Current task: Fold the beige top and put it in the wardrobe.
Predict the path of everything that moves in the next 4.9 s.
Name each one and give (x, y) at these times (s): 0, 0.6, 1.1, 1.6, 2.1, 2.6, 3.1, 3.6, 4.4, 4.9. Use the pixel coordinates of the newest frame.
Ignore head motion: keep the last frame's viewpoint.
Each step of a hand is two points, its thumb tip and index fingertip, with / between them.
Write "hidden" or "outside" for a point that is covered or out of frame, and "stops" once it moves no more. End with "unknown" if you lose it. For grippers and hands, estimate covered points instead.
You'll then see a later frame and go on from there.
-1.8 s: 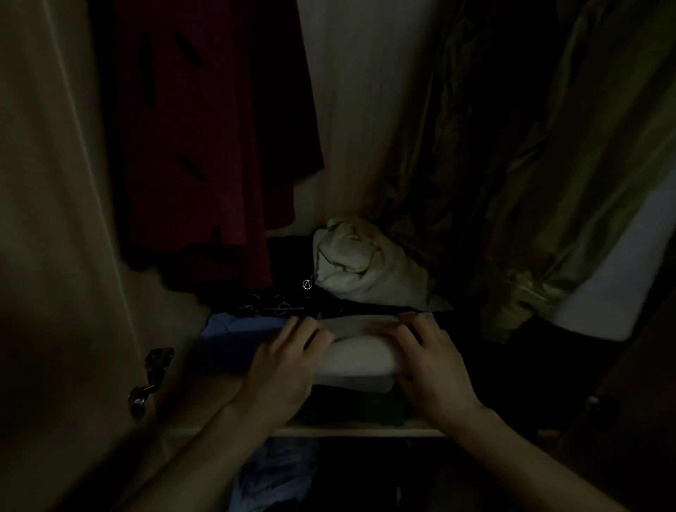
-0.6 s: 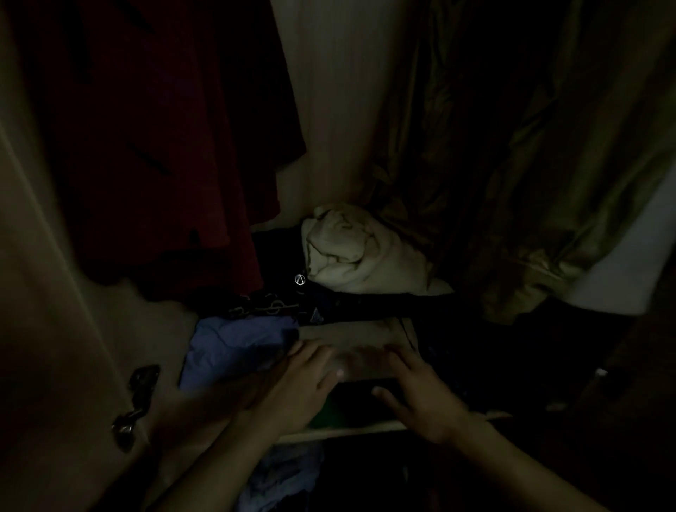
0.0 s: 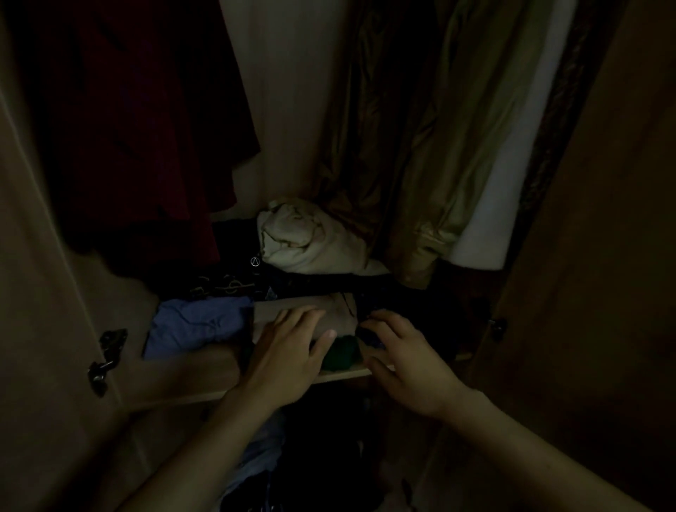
wooden wardrobe door: (597, 274) (597, 274) (597, 274) (597, 274) (629, 204) (621, 216) (580, 200) (543, 163) (485, 179) (477, 173)
left hand: (329, 327)/(323, 312) (537, 420)/(485, 376) (672, 460)/(585, 385) outside outside outside outside (500, 361)/(475, 291) (405, 284)/(367, 253) (376, 274)/(349, 234)
right hand: (365, 358)/(361, 319) (649, 463)/(621, 391) outside outside outside outside outside (503, 283)/(560, 187) (404, 271)/(431, 189) (379, 247)/(394, 178)

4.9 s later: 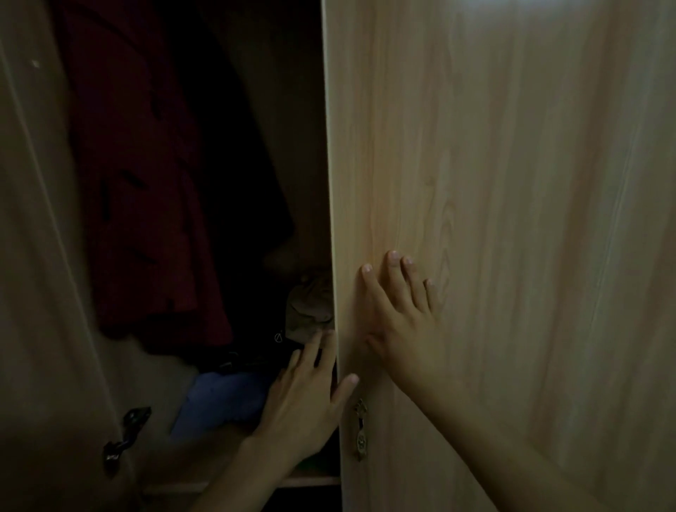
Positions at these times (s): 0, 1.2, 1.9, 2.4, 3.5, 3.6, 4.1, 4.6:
wooden wardrobe door: (37, 317) (37, 317) (37, 317) outside (92, 299) (90, 283) (119, 258) (180, 257)
left hand: (356, 371)/(334, 323) (261, 449)/(257, 393) unknown
right hand: (369, 336)/(373, 266) (317, 426)/(342, 341) outside unknown

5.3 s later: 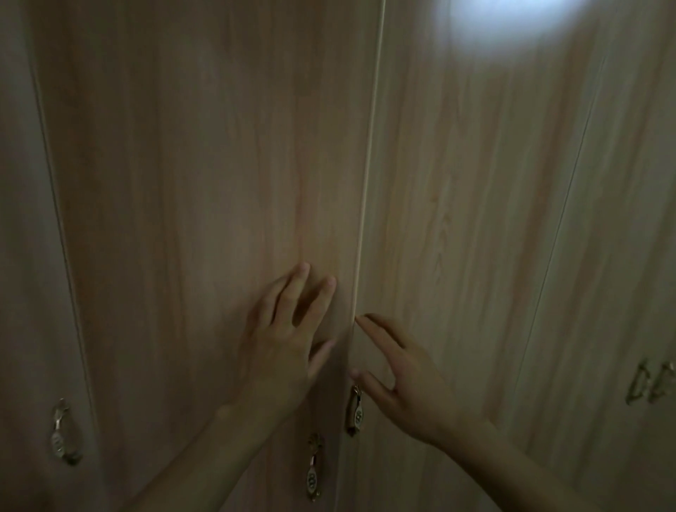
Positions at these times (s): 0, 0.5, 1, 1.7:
wooden wardrobe door: (211, 253) (219, 230) (225, 231) (209, 243)
left hand: (329, 340)/(323, 280) (331, 318)/(325, 265) (325, 307)/(321, 261) (327, 315)/(323, 268)
right hand: (351, 367)/(358, 313) (357, 333)/(358, 290) (367, 328)/(389, 261) (379, 317)/(394, 266)

